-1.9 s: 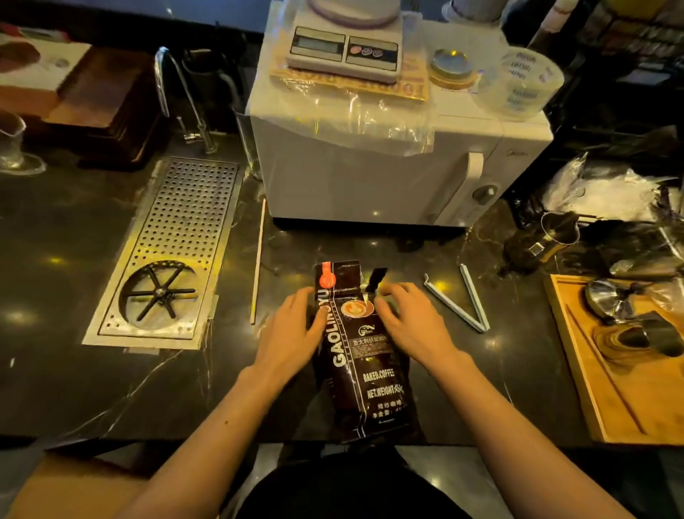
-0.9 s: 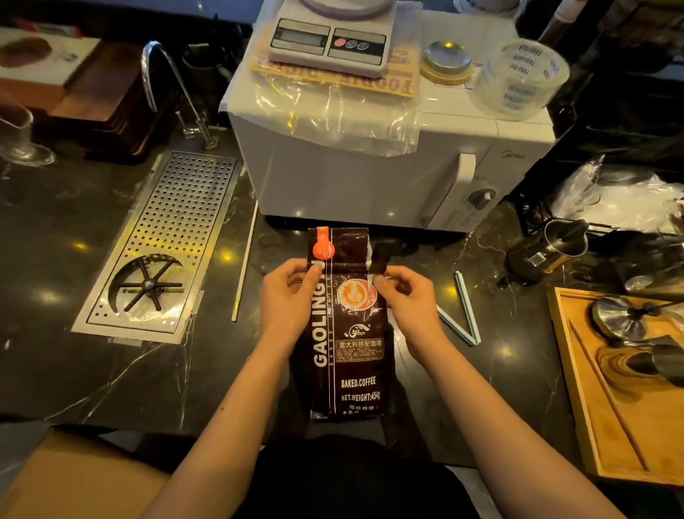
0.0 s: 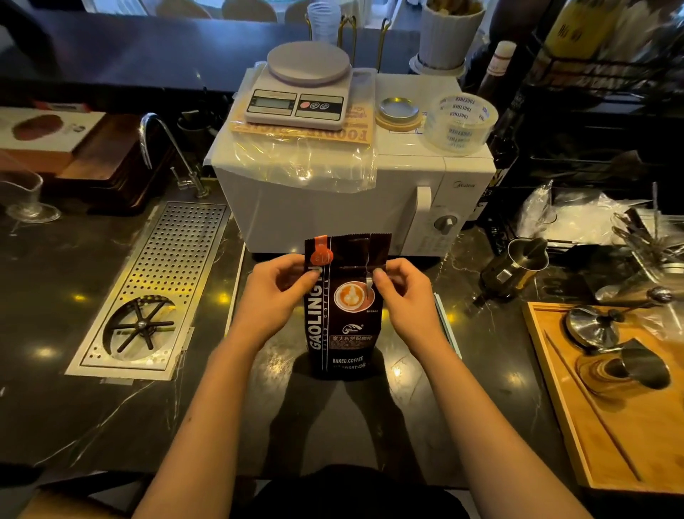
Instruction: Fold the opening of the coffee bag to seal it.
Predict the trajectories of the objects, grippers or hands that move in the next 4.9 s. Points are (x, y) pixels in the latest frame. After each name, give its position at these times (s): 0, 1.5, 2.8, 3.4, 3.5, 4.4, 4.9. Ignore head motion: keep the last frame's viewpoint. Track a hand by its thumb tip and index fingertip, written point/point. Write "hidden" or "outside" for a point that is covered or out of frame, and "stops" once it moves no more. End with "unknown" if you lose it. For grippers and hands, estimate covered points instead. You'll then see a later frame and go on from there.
dark brown coffee bag: (345, 307) (344, 318) (342, 324) stops
left hand: (316, 272)/(322, 260) (335, 272)/(342, 258) (345, 280)/(345, 278) (338, 279)/(341, 278) (336, 279)/(340, 276) (320, 280)/(323, 276) (318, 277)/(321, 277)
right hand: (376, 272)/(372, 273) (384, 277)/(369, 266) (353, 275)/(352, 280) (348, 277)/(353, 280) (348, 275)/(356, 280) (369, 276)/(366, 280) (371, 273)/(368, 276)

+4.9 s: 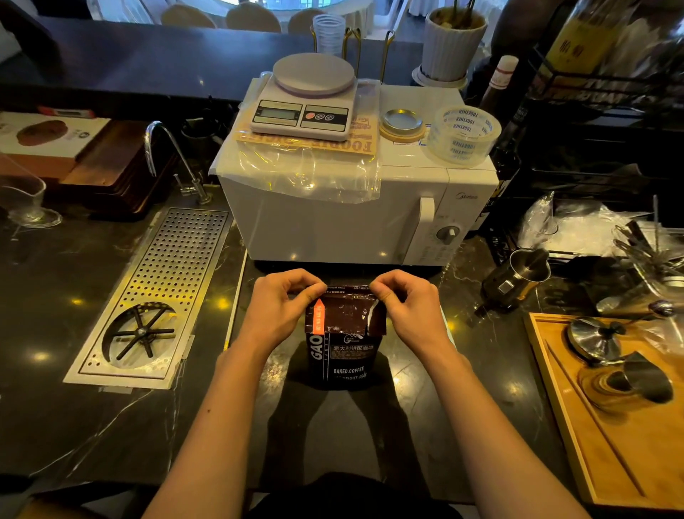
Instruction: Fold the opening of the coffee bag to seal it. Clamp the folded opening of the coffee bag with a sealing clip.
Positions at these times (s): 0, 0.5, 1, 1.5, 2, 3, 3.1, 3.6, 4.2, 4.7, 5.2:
light blue sealing clip: (449, 338) (449, 338) (449, 338) (449, 338) (449, 338) (438, 341) (439, 342) (432, 326) (377, 286) (345, 285) (341, 288)
left hand: (321, 287)/(324, 287) (322, 289)/(326, 286) (325, 289)/(332, 290) (323, 286)/(331, 289) (329, 300)/(330, 293) stops
right hand: (375, 284)/(371, 287) (341, 287)/(341, 293) (360, 284)/(358, 288) (364, 284)/(359, 283) (378, 285)/(369, 291) (442, 367)/(446, 351) (443, 372)/(447, 357) (453, 360)/(451, 353) (416, 312)/(410, 305) (392, 296)/(389, 290) (388, 297)/(389, 287)

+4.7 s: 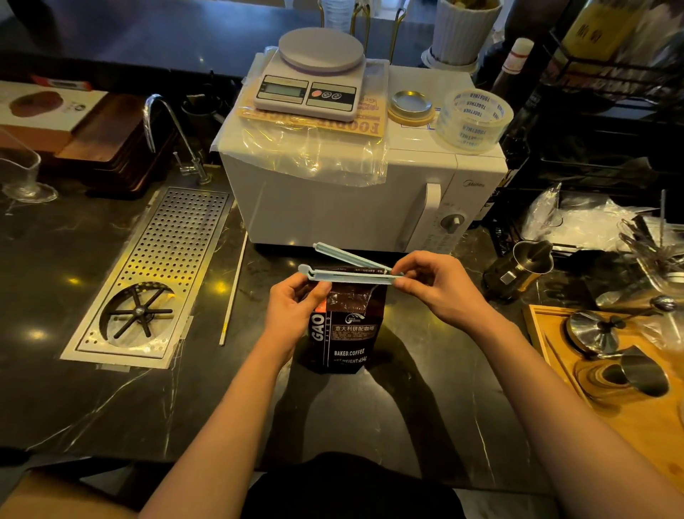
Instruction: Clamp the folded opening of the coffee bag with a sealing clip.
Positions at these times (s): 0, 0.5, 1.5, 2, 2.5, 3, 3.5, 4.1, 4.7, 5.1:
light blue sealing clip: (348, 269) (344, 272) (344, 286) (337, 282) (331, 279) (333, 284) stops
left hand: (327, 285)/(329, 275) (326, 285)/(328, 276) (329, 284)/(330, 275) (328, 288)/(329, 276) (328, 290)/(311, 269) (334, 293)/(320, 277) (330, 308)/(314, 271) (307, 289)/(304, 275) (306, 287)/(304, 280) (305, 286)/(304, 285)
right hand: (395, 282)/(392, 277) (391, 283)/(392, 273) (391, 288)/(390, 280) (383, 286)/(390, 280) (373, 283)/(383, 271) (367, 287)/(366, 271) (363, 287)/(363, 271) stops

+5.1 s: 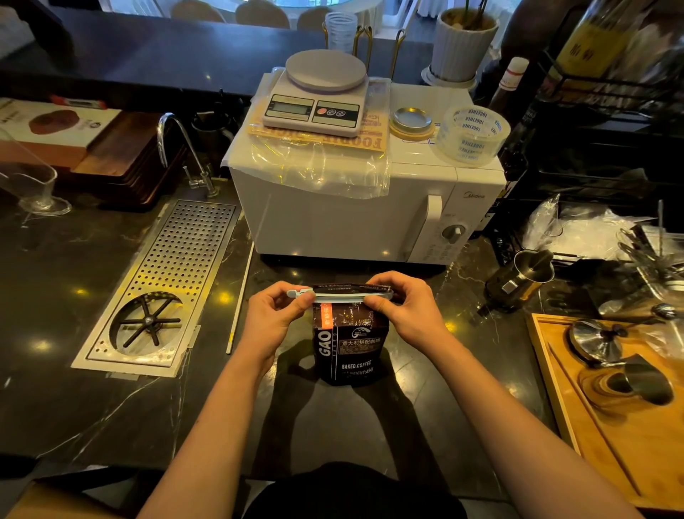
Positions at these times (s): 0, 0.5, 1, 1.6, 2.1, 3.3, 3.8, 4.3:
right hand: (367, 298)/(366, 286) (367, 298)/(366, 286) (366, 300)/(366, 288) (366, 300)/(366, 289) (339, 304)/(334, 287) (354, 298)/(347, 291) (369, 293)/(361, 284) (384, 293)/(371, 283)

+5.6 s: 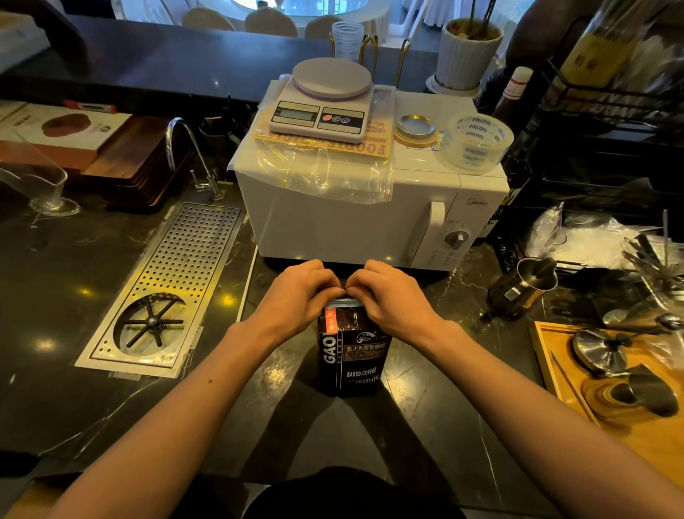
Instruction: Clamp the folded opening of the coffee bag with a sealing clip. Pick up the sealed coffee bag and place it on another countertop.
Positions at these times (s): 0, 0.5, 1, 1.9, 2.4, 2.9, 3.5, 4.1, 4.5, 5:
dark brown coffee bag: (354, 346) (354, 343) (353, 334) (354, 333) (353, 338) (367, 313) (518, 274) outside outside hidden
light blue sealing clip: (345, 303) (349, 305) (348, 287) (351, 284) (351, 290) (367, 263) (530, 205) outside hidden hidden
left hand: (341, 290)/(338, 290) (337, 294)/(334, 292) (329, 300)/(328, 302) (336, 301)/(331, 287) (343, 355)/(328, 313) (359, 331)/(341, 292) (502, 296)/(478, 242) outside outside unknown
right hand: (350, 288)/(348, 286) (365, 288)/(363, 289) (381, 299)/(378, 292) (379, 307)/(379, 294) (367, 350)/(385, 318) (389, 327)/(409, 299) (553, 299)/(584, 262) outside unknown

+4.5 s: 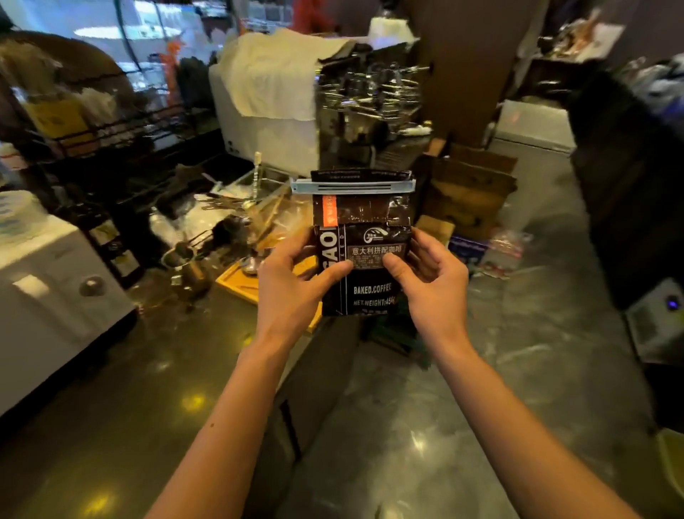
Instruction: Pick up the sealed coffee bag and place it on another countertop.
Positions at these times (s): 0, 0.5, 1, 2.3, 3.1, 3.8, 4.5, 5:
dark brown coffee bag: (362, 245) outside outside outside outside outside outside outside
light blue sealing clip: (354, 186) outside outside outside outside outside outside outside
left hand: (359, 265)/(340, 226) (676, 288)/(653, 245) outside outside outside outside outside outside
right hand: (395, 257)/(410, 228) outside outside outside outside outside outside outside

